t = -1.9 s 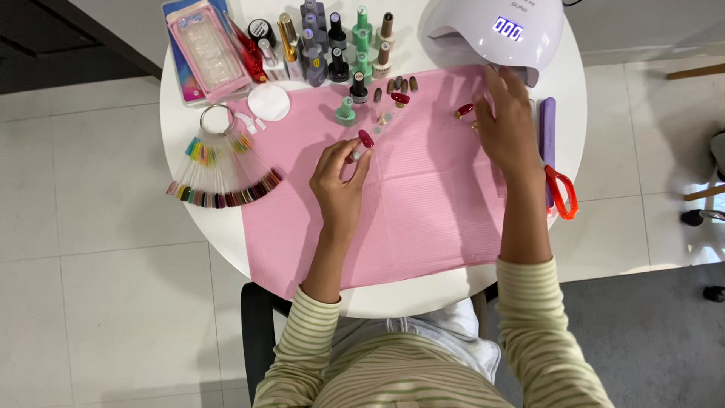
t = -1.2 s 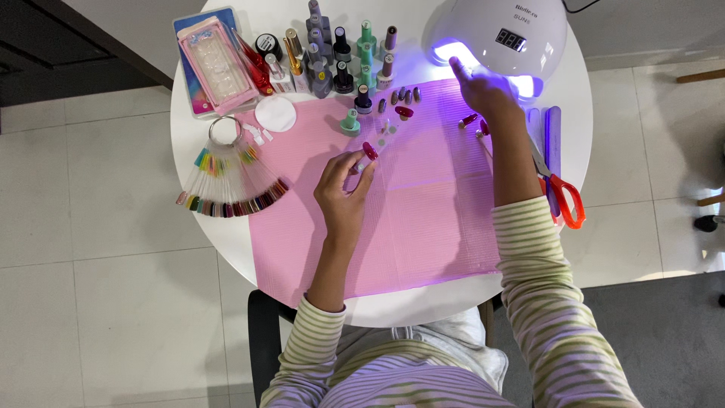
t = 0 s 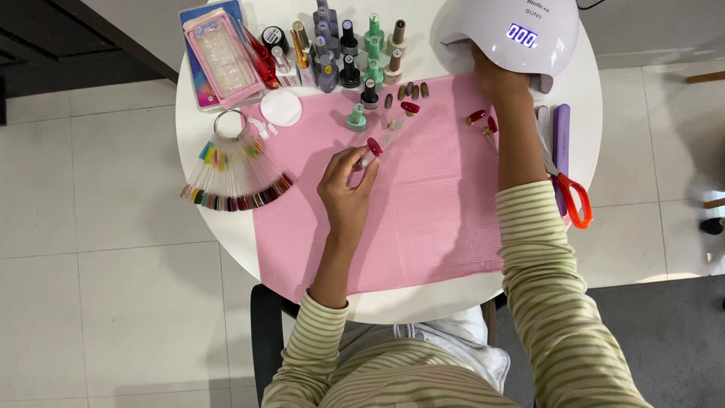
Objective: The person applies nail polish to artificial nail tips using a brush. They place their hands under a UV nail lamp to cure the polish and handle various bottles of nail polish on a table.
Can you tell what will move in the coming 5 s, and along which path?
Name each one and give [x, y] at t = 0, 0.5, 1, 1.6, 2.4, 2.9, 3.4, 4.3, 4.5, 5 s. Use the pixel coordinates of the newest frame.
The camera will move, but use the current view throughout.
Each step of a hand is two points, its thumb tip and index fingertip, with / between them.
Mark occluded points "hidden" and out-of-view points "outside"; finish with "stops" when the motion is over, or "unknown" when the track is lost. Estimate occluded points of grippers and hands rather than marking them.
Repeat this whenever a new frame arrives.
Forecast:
clear holder strip with two red nail tips: [389, 133] [390, 136] [371, 156] stops
red nail tip on gold stand: [476, 117] [476, 117] [476, 117] [476, 117] [477, 111] [469, 64] hidden hidden hidden hidden
red nail tip on gold stand: [491, 126] [491, 126] [491, 126] [491, 126] [514, 92] [510, 87] hidden hidden hidden hidden
left hand: [375, 161]/[368, 148] [376, 163]/[368, 152] [353, 170]/[348, 153] [351, 183]/[336, 153] [471, 154]/[476, 116] [463, 110]/[471, 75] [471, 97]/[476, 96] [483, 90]/[494, 68] [479, 74]/[492, 73] [500, 74]/[493, 33]
right hand: [478, 40]/[494, 29] [454, 56]/[469, 81] [493, 126]/[489, 93] [456, 167]/[473, 133] [498, 133]/[502, 94] [503, 135]/[496, 91] [483, 113]/[481, 111] [504, 119]/[508, 71] [541, 61]/[534, 62] [512, 15]/outside

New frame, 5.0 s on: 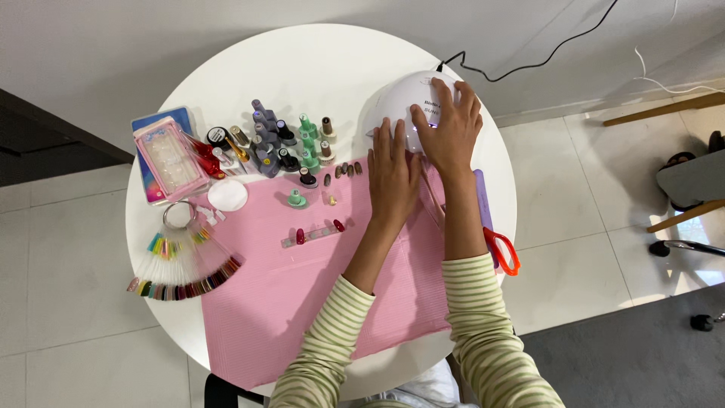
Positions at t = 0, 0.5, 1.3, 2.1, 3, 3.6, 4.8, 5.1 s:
nail tip on small gold stand: [332, 199] [332, 199] [328, 199] [298, 203] [254, 191] [253, 192] [261, 190] [265, 187]
mint green polish brush cap: [294, 196] [294, 196] [294, 196] hidden [294, 189] [301, 198] [311, 191] [315, 189]
left hand: [414, 154]/[401, 123] [404, 166]/[403, 132] [243, 202]/[254, 189] [300, 208]/[296, 199] [263, 193]/[252, 189] [260, 195]/[251, 188] [267, 196]/[263, 185] [269, 195]/[264, 183]
right hand: [415, 108]/[432, 84] [419, 117]/[425, 94] [338, 200]/[334, 194] [300, 206]/[299, 198] [292, 194]/[288, 180] [301, 199]/[305, 194] [309, 192]/[317, 186] [316, 189]/[328, 182]

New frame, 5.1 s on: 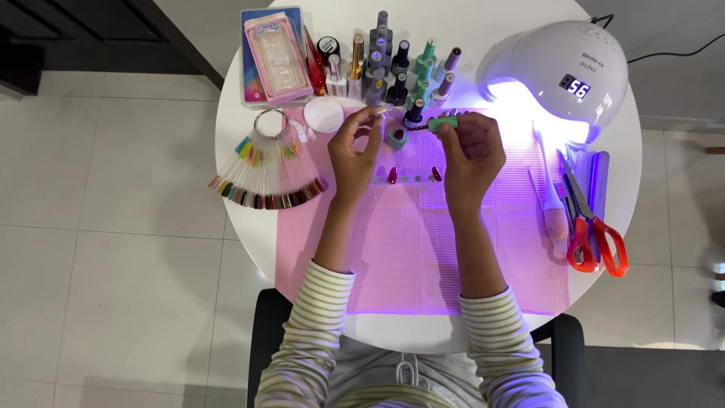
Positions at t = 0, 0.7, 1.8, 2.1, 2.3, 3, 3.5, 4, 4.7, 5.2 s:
nail tip on small gold stand: [383, 110] [403, 123] [406, 129] [409, 128] [410, 128] [410, 129] [415, 132] [417, 134] [417, 137] [415, 142]
mint green polish brush cap: [442, 124] [454, 122] [444, 126] [448, 125] [451, 124] [455, 127] [451, 128] [467, 123] [456, 128] [463, 127]
left hand: [381, 122]/[381, 107] [399, 134]/[400, 117] [404, 135]/[408, 123] [405, 135]/[408, 123] [403, 135]/[408, 123] [404, 136]/[408, 123] [409, 138]/[412, 126] [409, 139]/[413, 128] stops
right hand: [444, 123]/[459, 118] [456, 123]/[478, 112] [439, 130]/[460, 127] [443, 128]/[464, 127] [446, 127]/[467, 126] [461, 125]/[472, 122] [455, 124]/[466, 124] [471, 119]/[481, 121] [459, 123]/[471, 124] [469, 123]/[477, 124]

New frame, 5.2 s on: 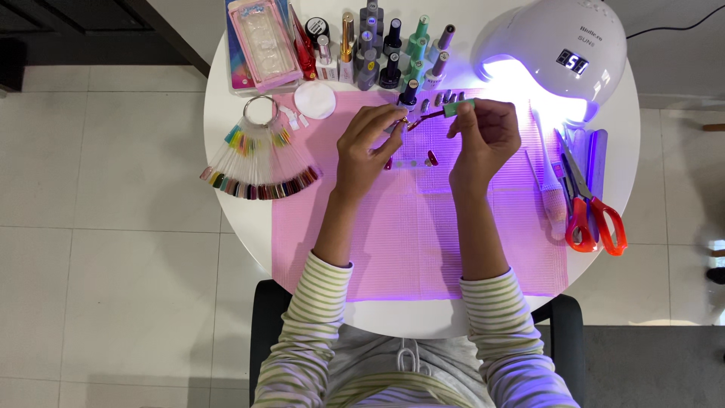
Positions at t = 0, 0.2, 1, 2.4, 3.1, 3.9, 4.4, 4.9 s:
nail tip on small gold stand: [409, 125] [409, 125] [411, 123] [381, 106] stops
mint green polish brush cap: [458, 108] [445, 114] [450, 109] [421, 112] [415, 115] [411, 118] stops
left hand: [403, 123]/[407, 114] [403, 122]/[407, 113] [402, 122]/[408, 114] [372, 106]/[374, 93] stops
right hand: [464, 102]/[472, 104] [448, 106]/[459, 108] [454, 102]/[465, 103] [420, 113]/[429, 115] [415, 117]/[416, 124] [412, 122]/[413, 122] [414, 120]/[413, 115] [410, 119]/[408, 122]

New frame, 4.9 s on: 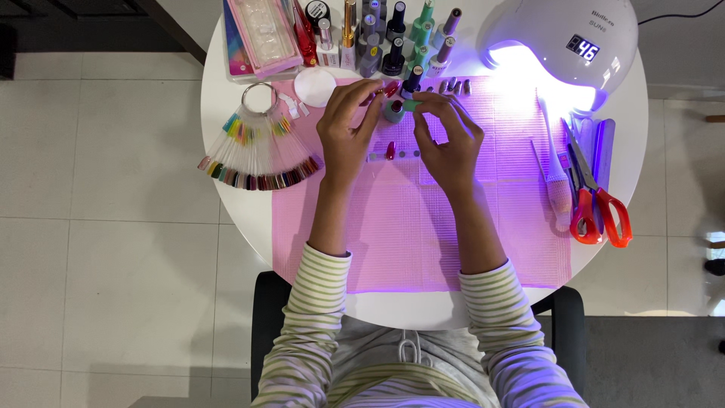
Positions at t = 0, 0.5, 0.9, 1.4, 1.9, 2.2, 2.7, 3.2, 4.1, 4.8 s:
nail tip on small gold stand: [389, 90] [390, 88] [406, 97] [409, 99] [410, 100] [409, 100] [411, 101] [412, 105] [410, 109] [411, 111]
mint green polish brush cap: [413, 105] [444, 98] [453, 97] stops
left hand: [381, 96]/[381, 81] [387, 97]/[385, 83] [400, 107]/[400, 92] [403, 107]/[404, 94] stops
right hand: [415, 107]/[413, 110] [445, 95]/[455, 89] [460, 93]/[472, 90] [454, 94]/[465, 92] stops

